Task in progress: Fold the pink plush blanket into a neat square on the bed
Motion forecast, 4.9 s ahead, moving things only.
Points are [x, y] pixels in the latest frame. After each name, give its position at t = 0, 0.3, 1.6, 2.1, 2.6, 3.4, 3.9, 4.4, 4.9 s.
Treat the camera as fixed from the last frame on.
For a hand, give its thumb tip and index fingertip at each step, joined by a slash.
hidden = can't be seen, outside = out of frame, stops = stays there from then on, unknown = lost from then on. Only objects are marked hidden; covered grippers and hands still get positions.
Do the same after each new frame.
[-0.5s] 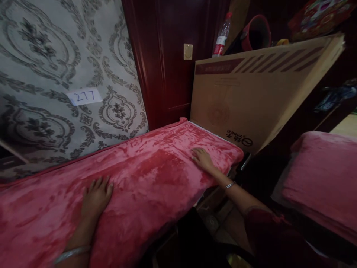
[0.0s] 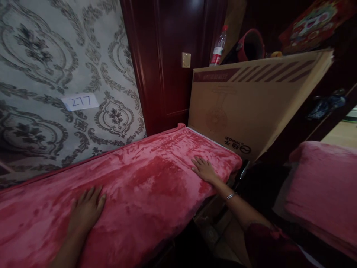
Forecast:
pink plush blanket: [126, 195] [124, 194] [134, 187] [144, 197] [142, 201] [135, 203] [133, 211] [127, 218] [115, 225]
right hand: [192, 168]/[191, 160] [192, 168]/[191, 160] [202, 138]/[203, 138] unknown

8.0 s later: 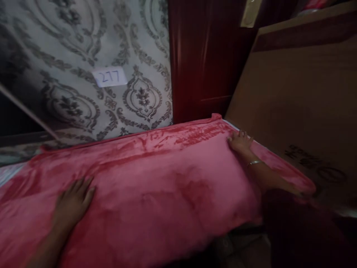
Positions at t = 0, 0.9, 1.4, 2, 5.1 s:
pink plush blanket: [142, 194] [155, 198] [149, 199] [140, 205] [139, 180]
right hand: [227, 138]/[231, 134] [166, 177]/[165, 165] [167, 177]/[167, 165] [30, 235]/[39, 210] [210, 152]/[209, 145]

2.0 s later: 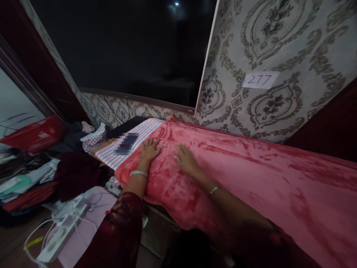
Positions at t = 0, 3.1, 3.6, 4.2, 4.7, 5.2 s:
pink plush blanket: [243, 190] [229, 169] [227, 167] [243, 180] [244, 190] [246, 192]
right hand: [175, 157]/[177, 146] outside outside outside [331, 188]/[327, 179] [273, 187]/[269, 176]

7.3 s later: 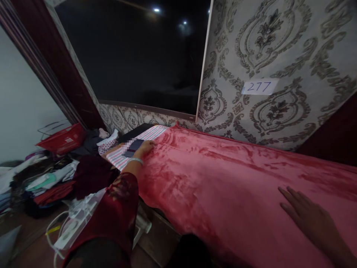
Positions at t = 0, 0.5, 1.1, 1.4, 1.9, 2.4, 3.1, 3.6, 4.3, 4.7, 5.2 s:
pink plush blanket: [245, 197] [243, 197] [238, 201] [236, 200] [237, 200] [239, 200] [243, 203] [306, 209] [298, 207] [246, 190] [242, 186]
left hand: [153, 147]/[157, 146] [151, 144]/[156, 142] [150, 134]/[152, 134] [147, 130]/[149, 129] [146, 127]/[148, 126] [148, 124]/[150, 124] [145, 115]/[146, 114] [143, 92]/[140, 89] [161, 97]/[160, 96] [170, 124]/[170, 123] [174, 135]/[171, 137]

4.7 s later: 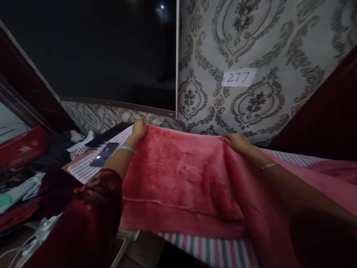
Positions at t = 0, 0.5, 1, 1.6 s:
pink plush blanket: [229, 190] [225, 185] [231, 186] [245, 194]
left hand: [147, 124]/[147, 123] [154, 136]/[151, 138] [137, 168]/[132, 173] [138, 184]/[135, 183]
right hand: [223, 138]/[223, 139] [219, 144]/[216, 142] [216, 191]/[205, 186] [227, 210]/[220, 203]

